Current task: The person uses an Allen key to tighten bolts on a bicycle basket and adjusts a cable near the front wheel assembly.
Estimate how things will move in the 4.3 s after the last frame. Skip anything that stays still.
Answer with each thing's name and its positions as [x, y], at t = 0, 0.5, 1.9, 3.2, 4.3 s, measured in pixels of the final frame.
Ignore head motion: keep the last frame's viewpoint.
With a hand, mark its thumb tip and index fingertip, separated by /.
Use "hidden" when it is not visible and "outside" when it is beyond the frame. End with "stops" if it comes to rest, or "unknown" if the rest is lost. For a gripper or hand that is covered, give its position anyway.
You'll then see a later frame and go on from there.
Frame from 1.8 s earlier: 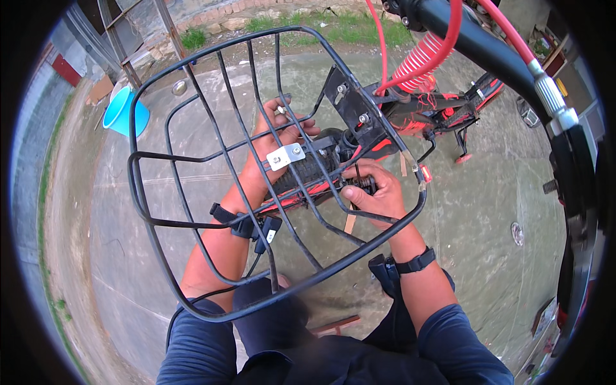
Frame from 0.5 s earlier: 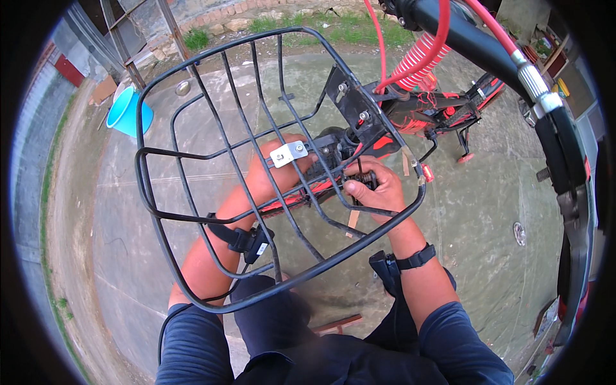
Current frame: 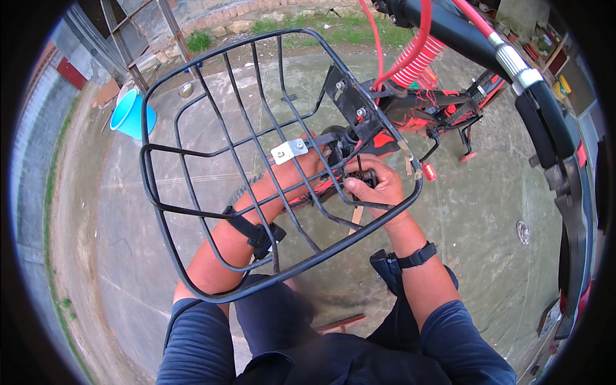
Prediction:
small silver wrench: hidden hidden [230, 167] [289, 136] [282, 117]
left hand: [326, 159]/[321, 147] [326, 156]/[323, 147] [240, 157]/[245, 166] [309, 147]/[308, 138] [303, 119]/[303, 129]

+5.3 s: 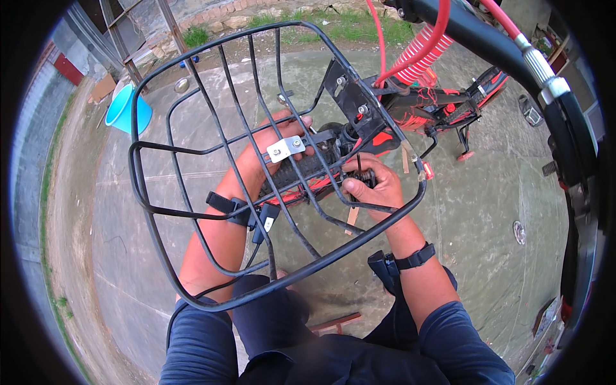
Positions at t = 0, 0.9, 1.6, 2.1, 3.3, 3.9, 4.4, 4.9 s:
small silver wrench: [294, 112] [284, 120] [295, 116] [294, 114] hidden hidden hidden hidden
black folding Allen key set: [361, 177] [363, 177] [361, 178] [362, 178] [384, 197] [425, 200] [439, 197] [432, 201]
red and black bicycle with wire basket: [380, 122] [380, 122] [380, 122] [380, 122] [380, 122] [410, 111] [406, 114] [408, 118]
left hand: [310, 117]/[307, 126] [298, 121]/[298, 129] [308, 118]/[304, 127] [308, 116]/[303, 126] [294, 179]/[291, 164] [276, 154]/[274, 148] [263, 146]/[259, 137] [263, 145]/[264, 138]
right hand: [345, 183]/[347, 171] [344, 184]/[348, 169] [345, 183]/[348, 170] [345, 183]/[348, 170] [370, 193]/[369, 182] [415, 193]/[410, 178] [434, 189]/[428, 169] [426, 192]/[420, 173]

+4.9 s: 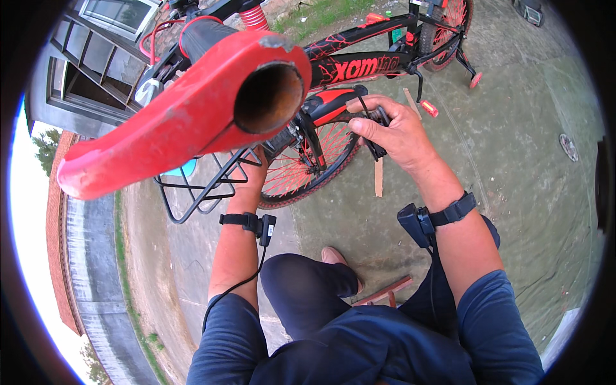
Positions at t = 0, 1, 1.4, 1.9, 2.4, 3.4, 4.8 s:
red and black bicycle with wire basket: [321, 74] [330, 74] [353, 69] stops
left hand: [256, 145]/[257, 140] [265, 144]/[261, 141] stops
right hand: [353, 124]/[352, 111] [346, 127]/[347, 117] [344, 132]/[345, 121] stops

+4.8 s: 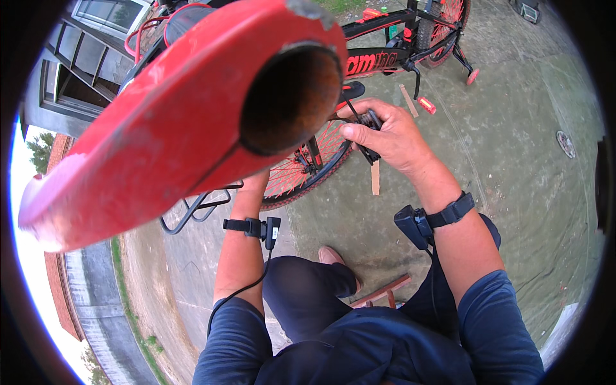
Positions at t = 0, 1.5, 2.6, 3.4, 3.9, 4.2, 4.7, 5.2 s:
black folding Allen key set: [367, 133] [366, 133] [365, 131] [365, 142] [379, 165] [391, 147] [402, 146] [418, 148]
red and black bicycle with wire basket: [351, 65] [357, 65] [334, 68] [300, 140] [311, 59] [349, 64] [319, 63] [326, 79]
left hand: [264, 139]/[256, 140] [266, 139]/[259, 137] [280, 150]/[277, 145] [243, 166]/[242, 159] [239, 138]/[239, 136] [232, 132]/[235, 130] [230, 132]/[235, 132] [259, 117]/[251, 112]
right hand: [342, 131]/[342, 118] [342, 131]/[342, 118] [340, 129]/[341, 118] [343, 140]/[342, 131] [353, 147]/[354, 133] [368, 142]/[367, 129] [378, 143]/[377, 130] [403, 133]/[399, 123]

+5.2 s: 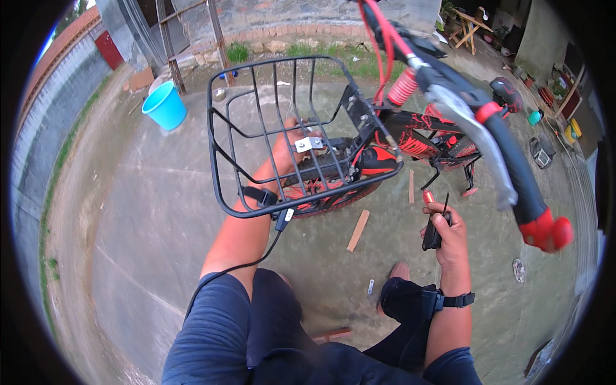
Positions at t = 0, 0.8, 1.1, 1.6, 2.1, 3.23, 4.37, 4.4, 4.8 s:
small silver wrench: [302, 129] [331, 129] [327, 134] [327, 132] [321, 131] [326, 140] [322, 128] [322, 128] [331, 130]
black folding Allen key set: [436, 229] [375, 197] [375, 194] stops
left hand: [315, 132]/[305, 122] [332, 126]/[333, 113] [330, 131]/[330, 120] [331, 130]/[330, 118] [322, 125]/[318, 122] [331, 136]/[330, 138] [326, 128]/[323, 115] [327, 127]/[324, 115] [334, 126]/[334, 116]
right hand: [433, 214]/[429, 205] [363, 198]/[368, 177] [368, 181]/[373, 165] [363, 182]/[367, 168] [367, 174]/[373, 169] [367, 173]/[371, 172] [367, 175]/[368, 163] stops

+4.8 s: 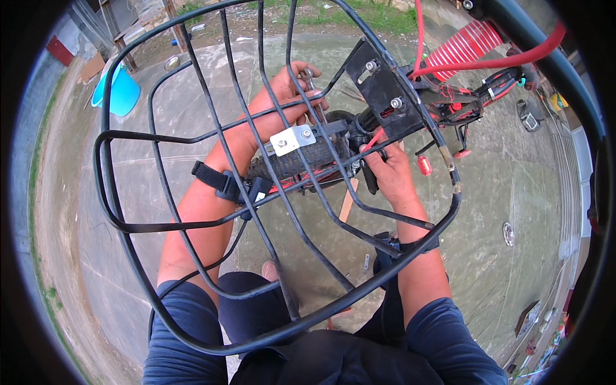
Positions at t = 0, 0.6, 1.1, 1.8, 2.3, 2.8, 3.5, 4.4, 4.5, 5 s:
small silver wrench: [315, 96] [311, 96] [294, 105] [298, 98] [294, 109] [298, 99] [274, 106] hidden hidden hidden
left hand: [319, 92]/[317, 77] [318, 94]/[311, 81] [294, 95]/[293, 93] [304, 104]/[298, 82] [293, 100]/[290, 99] [303, 106]/[296, 83] [276, 96]/[274, 86] [325, 147]/[322, 137] stops

